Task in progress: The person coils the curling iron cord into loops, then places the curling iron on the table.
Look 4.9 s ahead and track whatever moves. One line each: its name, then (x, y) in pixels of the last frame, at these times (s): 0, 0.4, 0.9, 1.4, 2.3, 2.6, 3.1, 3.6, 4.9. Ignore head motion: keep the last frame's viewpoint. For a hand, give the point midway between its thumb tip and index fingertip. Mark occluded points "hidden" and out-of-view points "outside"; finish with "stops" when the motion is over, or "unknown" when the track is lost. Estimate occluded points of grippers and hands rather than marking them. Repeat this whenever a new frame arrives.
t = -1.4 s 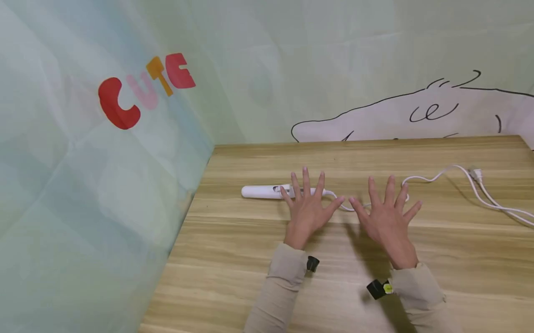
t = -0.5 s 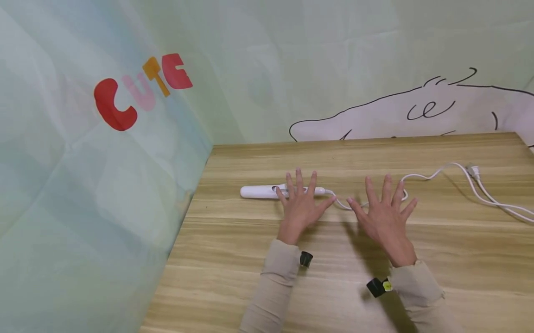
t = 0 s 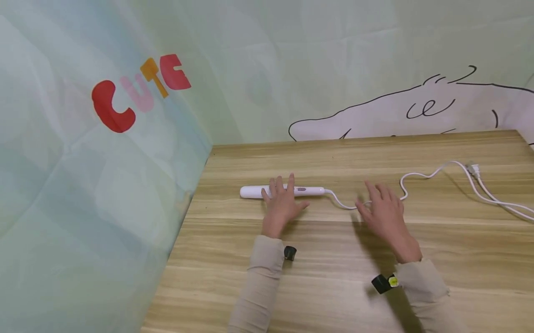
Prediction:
white curling iron with cord: (282, 191) (282, 191) (282, 191) (282, 191) (301, 193) (311, 203) (314, 208) (311, 205) (301, 192)
left hand: (291, 186) (279, 188) (272, 190) (274, 189) (292, 194) (300, 204) (303, 209) (301, 206) (295, 195)
right hand: (351, 191) (358, 199) (360, 203) (359, 203) (348, 204) (347, 200) (346, 193) (342, 191) (336, 211)

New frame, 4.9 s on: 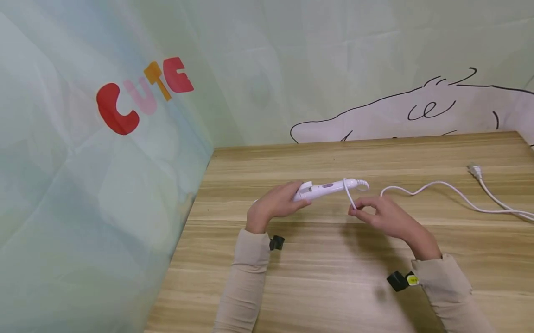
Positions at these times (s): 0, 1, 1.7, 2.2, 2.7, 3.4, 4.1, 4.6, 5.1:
white curling iron with cord: (304, 193) (307, 194) (312, 203) (317, 211) (316, 210) (312, 206) (310, 202) stops
left hand: (297, 197) (299, 199) (305, 208) (310, 214) (308, 214) (305, 210) (302, 206) stops
right hand: (338, 212) (343, 206) (351, 198) (350, 192) (351, 188) (349, 190) (345, 200) (343, 210) (341, 207)

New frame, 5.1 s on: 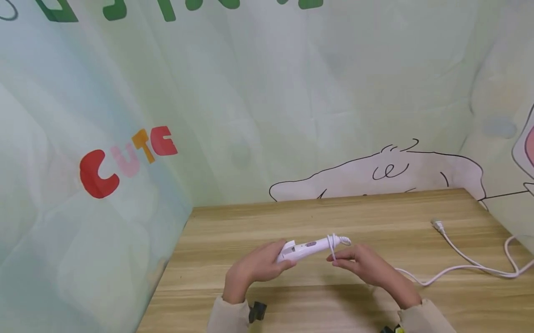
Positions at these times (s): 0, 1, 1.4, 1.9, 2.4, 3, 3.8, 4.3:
white curling iron with cord: (289, 253) (289, 253) (291, 255) (297, 260) (299, 262) (296, 261) (290, 250) (289, 248)
left hand: (282, 257) (283, 258) (285, 261) (290, 266) (292, 268) (291, 264) (284, 255) (283, 252)
right hand: (319, 260) (328, 253) (329, 245) (328, 240) (329, 241) (325, 238) (324, 245) (318, 255)

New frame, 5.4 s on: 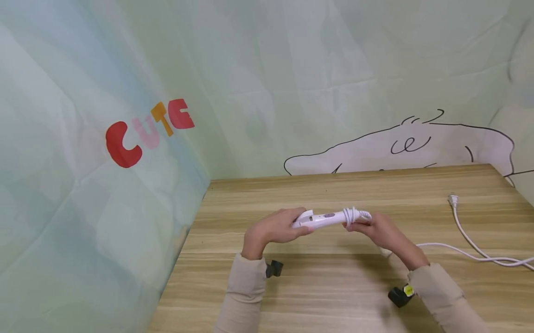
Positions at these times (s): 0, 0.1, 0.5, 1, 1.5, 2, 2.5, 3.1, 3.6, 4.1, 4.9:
white curling iron with cord: (305, 222) (306, 223) (308, 227) (311, 231) (311, 232) (308, 229) (306, 223) (304, 218) (303, 217) (305, 218) (308, 226)
left hand: (299, 226) (299, 228) (301, 232) (305, 236) (306, 235) (303, 233) (301, 227) (299, 223) (298, 221) (299, 223) (301, 231)
right hand: (336, 225) (338, 225) (342, 218) (338, 214) (338, 213) (335, 213) (334, 216) (332, 228) (329, 232) (331, 229) (341, 219)

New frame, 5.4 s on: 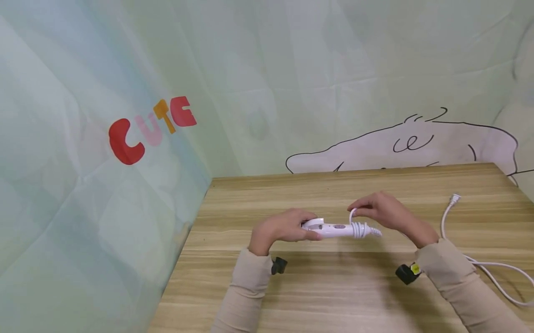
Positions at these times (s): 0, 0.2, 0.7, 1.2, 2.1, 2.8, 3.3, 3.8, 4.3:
white curling iron with cord: (314, 228) (315, 228) (314, 226) (310, 221) (309, 217) (310, 219) (312, 222) (314, 225) (317, 227)
left hand: (307, 234) (307, 233) (307, 231) (305, 225) (304, 220) (305, 223) (306, 227) (309, 229) (311, 230)
right hand: (339, 212) (339, 212) (338, 213) (337, 219) (335, 233) (339, 225) (346, 217) (342, 210) (340, 208)

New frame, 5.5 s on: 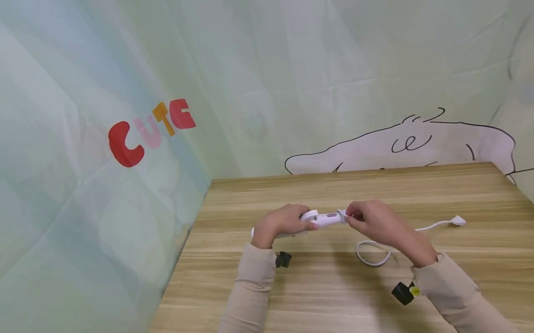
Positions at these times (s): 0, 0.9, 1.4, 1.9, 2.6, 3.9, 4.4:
left hand: (304, 223) (301, 218) (303, 222) (305, 226) (308, 232) (308, 231) (305, 224)
right hand: (335, 219) (329, 233) (331, 226) (341, 224) (336, 213) (335, 211) (332, 219)

